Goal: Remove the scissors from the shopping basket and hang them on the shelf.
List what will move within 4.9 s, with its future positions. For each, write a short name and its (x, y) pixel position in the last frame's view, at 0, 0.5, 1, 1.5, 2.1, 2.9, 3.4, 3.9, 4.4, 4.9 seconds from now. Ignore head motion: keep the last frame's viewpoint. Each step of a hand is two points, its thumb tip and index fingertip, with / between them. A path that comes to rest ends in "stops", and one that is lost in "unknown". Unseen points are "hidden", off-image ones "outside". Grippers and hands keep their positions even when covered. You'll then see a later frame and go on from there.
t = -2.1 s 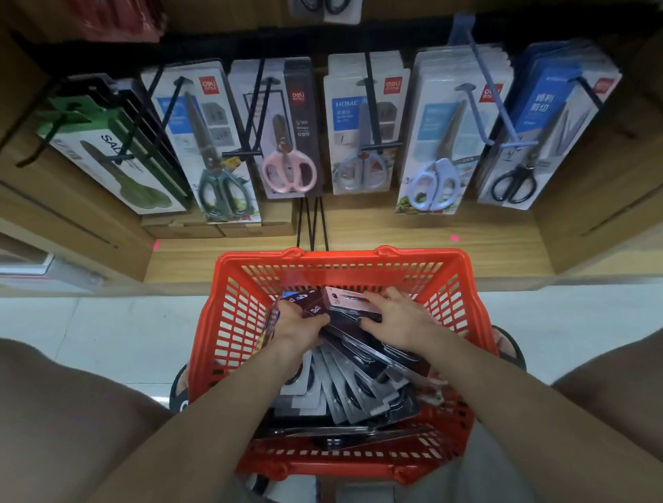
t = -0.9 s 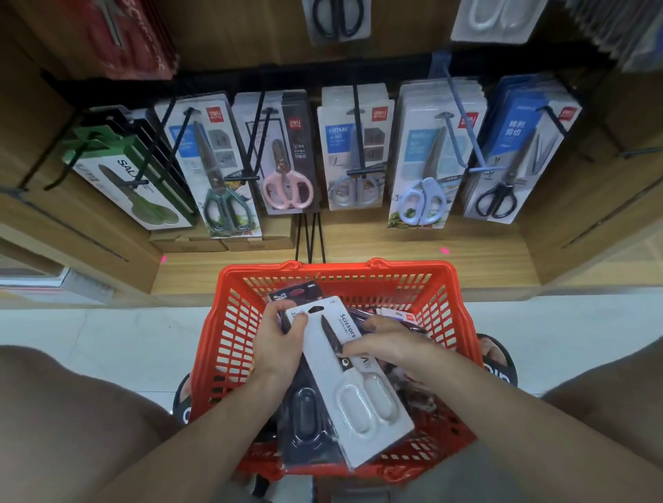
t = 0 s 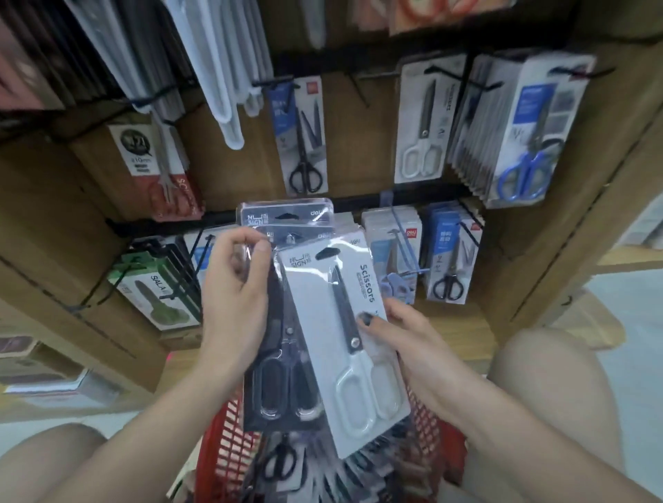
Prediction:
white scissors pack: (345, 342) (485, 190) (456, 158) (429, 121) (448, 81) (448, 81) hidden hidden hidden hidden
black scissors pack: (278, 337) (392, 234) (382, 218) (399, 194) (432, 188) (497, 156) (466, 144) (439, 119) (480, 67) (480, 67)
black scissors pack: (287, 213) (386, 143) (372, 138) (393, 124) (412, 119) (376, 210) (360, 217) (380, 221) (419, 204) (467, 179)
left hand: (263, 240)/(269, 243) (376, 167)/(372, 161) (362, 157)/(358, 155) (380, 144)/(377, 140) (392, 141)/(396, 128) (356, 152)/(359, 129) (340, 156)/(347, 134) (359, 162)/(369, 138) (397, 153)/(402, 124) (424, 86)/(397, 55)
right hand: (357, 319)/(350, 307) (501, 185)/(493, 180) (471, 151)/(470, 152) (439, 131)/(452, 148) (426, 191)/(437, 186) (496, 173)/(508, 160) (476, 131)/(479, 131) (448, 126)/(452, 137) (445, 177)/(447, 167) (494, 159)/(499, 131)

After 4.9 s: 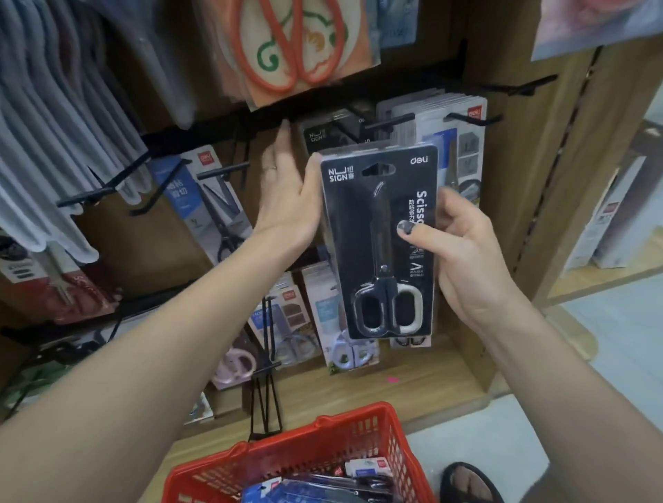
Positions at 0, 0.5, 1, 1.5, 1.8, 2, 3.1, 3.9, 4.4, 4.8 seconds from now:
black scissors pack: (381, 244) (362, 204) (341, 186) stops
left hand: (315, 150)/(284, 119) (289, 127)/(281, 119) (321, 159)/(300, 123) (312, 219)/(282, 162) (283, 353)/(287, 320) (274, 459)/(278, 446) outside outside outside outside
right hand: (400, 225)/(398, 195) (376, 187)/(381, 180) (357, 166)/(367, 167) (355, 214)/(382, 196) (327, 310)/(327, 310) (305, 408)/(313, 418) outside/(357, 502) outside outside outside

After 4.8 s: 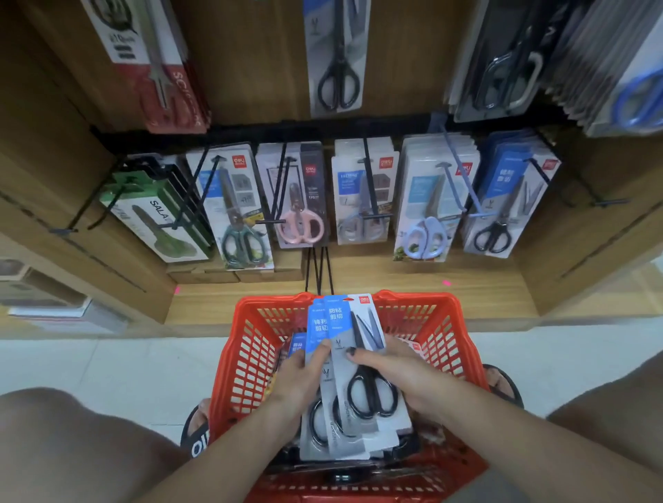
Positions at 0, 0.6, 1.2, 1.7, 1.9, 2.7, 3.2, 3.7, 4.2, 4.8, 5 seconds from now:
blue and white scissors pack: (363, 363) (361, 324) (325, 91) (321, 53) (333, 35) outside outside outside outside hidden hidden
blue and white scissors pack: (331, 394) (281, 355) (241, 153) (215, 131) (209, 127) (256, 135) (295, 117) (325, 23) (327, 26) (340, 19) (343, 12)
blue and white scissors pack: hidden hidden (221, 236) (201, 217) (196, 218) (234, 214) (256, 171) (248, 154) (256, 159) (261, 159) (266, 163)
blue and white scissors pack: hidden hidden hidden hidden hidden hidden hidden (244, 52) (259, 57) (266, 57) (269, 58)
left hand: (328, 341)/(331, 354) (296, 276)/(304, 286) (232, 129)/(252, 169) (219, 116)/(228, 161) (211, 114)/(218, 161) (249, 128)/(261, 140) (240, 124)/(237, 178) (226, 111)/(241, 156) (236, 115)/(243, 163) (241, 117)/(255, 156) (245, 121)/(255, 164)
right hand: (347, 355)/(347, 345) (349, 329)/(343, 290) (340, 131)/(349, 90) (334, 87)/(343, 62) (336, 46)/(353, 48) (310, 102)/(313, 129) (330, 151)/(330, 143) (383, 114)/(381, 108) (367, 101)/(363, 88) (356, 43)/(352, 69) (362, 54)/(376, 65)

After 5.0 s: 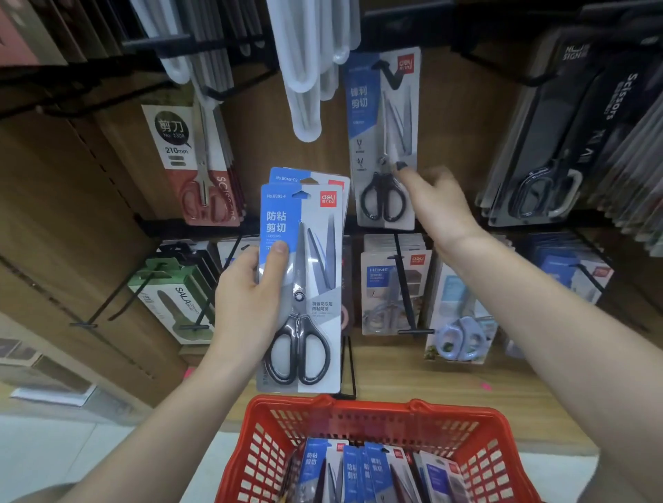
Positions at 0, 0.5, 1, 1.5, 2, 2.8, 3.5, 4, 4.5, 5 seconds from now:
blue and white scissors pack: (300, 288) (315, 291) (356, 258) (390, 187) (382, 155) (383, 130) (383, 130) hidden hidden hidden
blue and white scissors pack: (309, 176) (304, 173) (285, 254) (292, 255) (292, 255) (330, 259) (388, 211) (366, 182) (376, 161) (375, 175)
left hand: (281, 236)/(285, 269) (288, 240)/(303, 249) (267, 230)/(287, 257) (264, 229)/(287, 245) (259, 229)/(282, 246) (311, 254)/(322, 246) (324, 157)/(343, 45) unknown
right hand: (397, 167)/(409, 173) (323, 302)/(338, 298) (381, 282)/(364, 270) (407, 241)/(400, 244) (394, 184)/(392, 181) (337, 266)/(325, 244) (420, 216)/(405, 196) (391, 163)/(384, 163) (394, 153)/(389, 149) (418, 170)/(434, 167)

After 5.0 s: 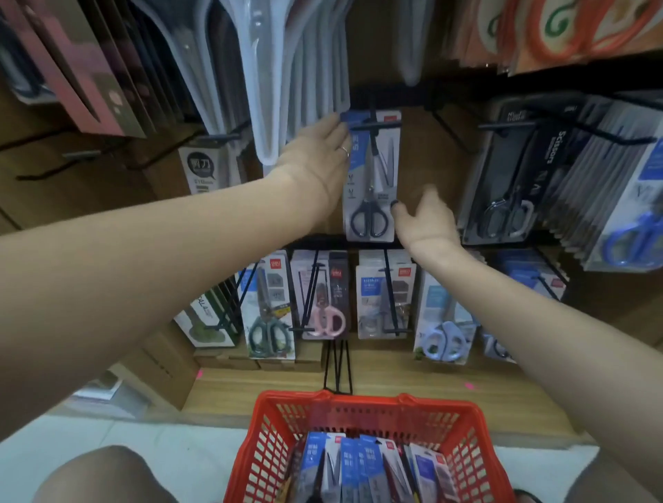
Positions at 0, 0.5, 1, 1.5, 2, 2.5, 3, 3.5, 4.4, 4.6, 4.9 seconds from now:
bunch of blue and white scissors packs: hidden outside (322, 499) (322, 498) outside outside (324, 502) (310, 496) outside outside outside
left hand: (331, 190)/(353, 143) (342, 456)/(342, 440) outside/(308, 481) outside/(318, 483) outside/(311, 491) outside/(312, 481) outside/(308, 482) (329, 491)/(326, 488) outside/(310, 484) outside/(310, 486) outside/(313, 487)
right hand: (399, 201)/(413, 197) (384, 428)/(392, 425) outside outside outside outside outside/(395, 496) outside/(411, 490) outside/(396, 497) outside outside/(402, 495)

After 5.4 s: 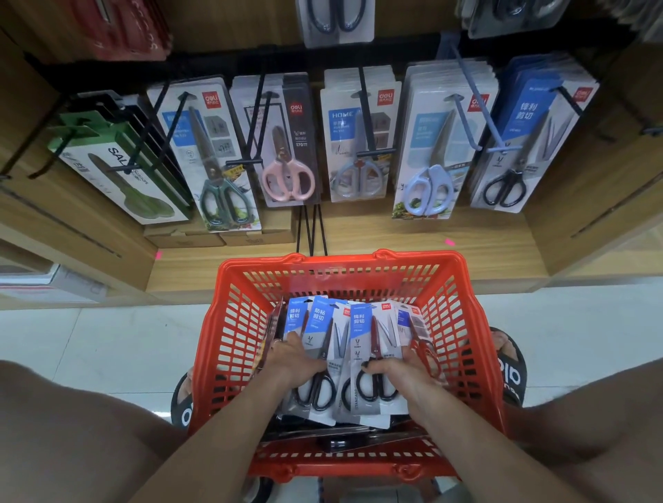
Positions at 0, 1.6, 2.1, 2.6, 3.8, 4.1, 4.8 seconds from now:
blue and white scissors pack: (376, 357) hidden (301, 107) (369, 19) outside outside outside
bunch of blue and white scissors packs: (320, 358) hidden (196, 128) (230, 65) (233, 74) (242, 87) (253, 93)

